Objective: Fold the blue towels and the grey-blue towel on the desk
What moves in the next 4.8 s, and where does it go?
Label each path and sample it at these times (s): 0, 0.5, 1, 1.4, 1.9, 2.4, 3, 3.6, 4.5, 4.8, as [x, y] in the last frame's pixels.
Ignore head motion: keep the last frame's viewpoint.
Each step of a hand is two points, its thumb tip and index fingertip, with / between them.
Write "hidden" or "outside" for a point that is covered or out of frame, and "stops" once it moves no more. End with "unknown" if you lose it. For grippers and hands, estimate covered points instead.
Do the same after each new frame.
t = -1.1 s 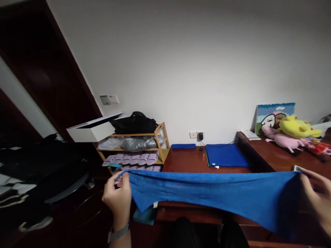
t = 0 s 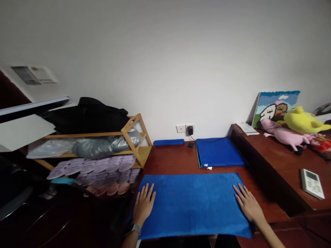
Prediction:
left hand: [154, 194]/[152, 184] [154, 193]/[152, 183] [152, 190]/[151, 184] [156, 180]/[156, 173] [152, 183]/[152, 175] [149, 186]/[149, 178] [149, 184]/[149, 177] [157, 179]/[155, 172] [155, 179]/[155, 171] [152, 205]/[153, 194]
right hand: [236, 197]/[234, 187] [250, 210]/[251, 212] [256, 205]/[255, 206] [227, 180]/[226, 172] [229, 176]/[229, 169] [183, 181]/[185, 172] [232, 176]/[234, 170] [234, 177]/[234, 171] [239, 180]/[240, 173] [191, 203]/[191, 189]

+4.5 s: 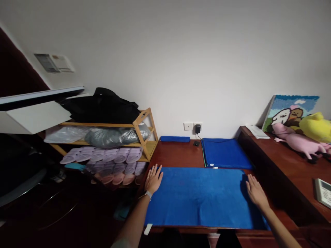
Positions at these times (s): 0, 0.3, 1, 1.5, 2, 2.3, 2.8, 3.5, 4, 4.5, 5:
light blue towel with white tag: [203, 196] [203, 196] [203, 196] [203, 196] [203, 196] [203, 196] [201, 194] [192, 203] [171, 203] [165, 202] [166, 207]
left hand: [161, 172]/[160, 165] [157, 197]/[158, 186] [152, 197]/[153, 187] [159, 173]/[158, 166] [173, 175]/[173, 170] [237, 213]/[235, 209] [255, 219]/[257, 214] [229, 217]/[226, 215] [140, 225]/[139, 229] [131, 233]/[133, 230] [131, 231]/[133, 224]
right hand: [244, 183]/[246, 176] [196, 200]/[196, 186] [254, 204]/[255, 193] [233, 177]/[233, 169] [237, 175]/[238, 169] [241, 173]/[238, 169] [244, 172]/[240, 170] [226, 163]/[223, 165] [159, 163]/[156, 163] [152, 173]/[149, 172] [152, 180]/[151, 180]

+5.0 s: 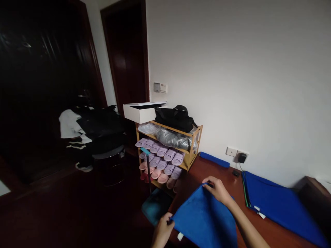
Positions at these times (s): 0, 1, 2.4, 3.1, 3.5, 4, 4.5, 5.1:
light blue towel with white tag: [207, 219] outside [226, 225] [225, 217] stops
left hand: [173, 222]/[174, 217] outside [196, 229]/[186, 226] [233, 208]/[232, 202] [211, 193]/[210, 185] [208, 189]/[209, 183] [237, 210]/[236, 200] [208, 189]/[206, 181]
right hand: [204, 184]/[202, 184] outside [246, 231]/[246, 221] [241, 212]/[244, 205] [241, 212]/[244, 205] [235, 206]/[238, 199] [236, 207]/[238, 199] [237, 208]/[241, 201]

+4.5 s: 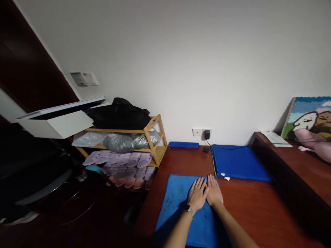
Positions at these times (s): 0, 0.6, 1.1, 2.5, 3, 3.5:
left hand: [206, 189]/[205, 180] [179, 181]/[177, 173] [205, 190]/[205, 180] [178, 202]/[179, 191] [171, 202]/[170, 190] [169, 202]/[169, 189]
right hand: [206, 186]/[207, 177] [207, 186]/[211, 178] [206, 186]/[209, 177] [204, 198]/[207, 188] [223, 200]/[220, 193] [239, 165]/[236, 166]

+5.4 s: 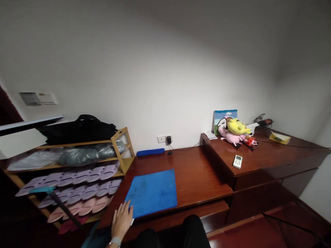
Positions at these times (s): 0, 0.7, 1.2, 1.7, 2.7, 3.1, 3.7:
left hand: [130, 208]/[130, 200] [134, 212]/[133, 203] [137, 207]/[138, 199] [150, 198]/[150, 189] [155, 177]/[154, 172] [169, 184]/[168, 177] [152, 190]/[150, 183]

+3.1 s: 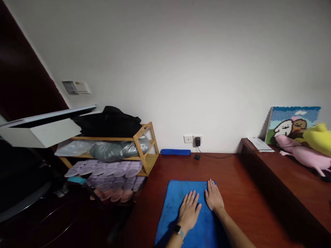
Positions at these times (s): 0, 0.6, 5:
left hand: [199, 205]/[198, 192] [177, 207]/[175, 195] [154, 217]/[154, 206]
right hand: [206, 189]/[209, 181] [207, 209]/[211, 197] unknown

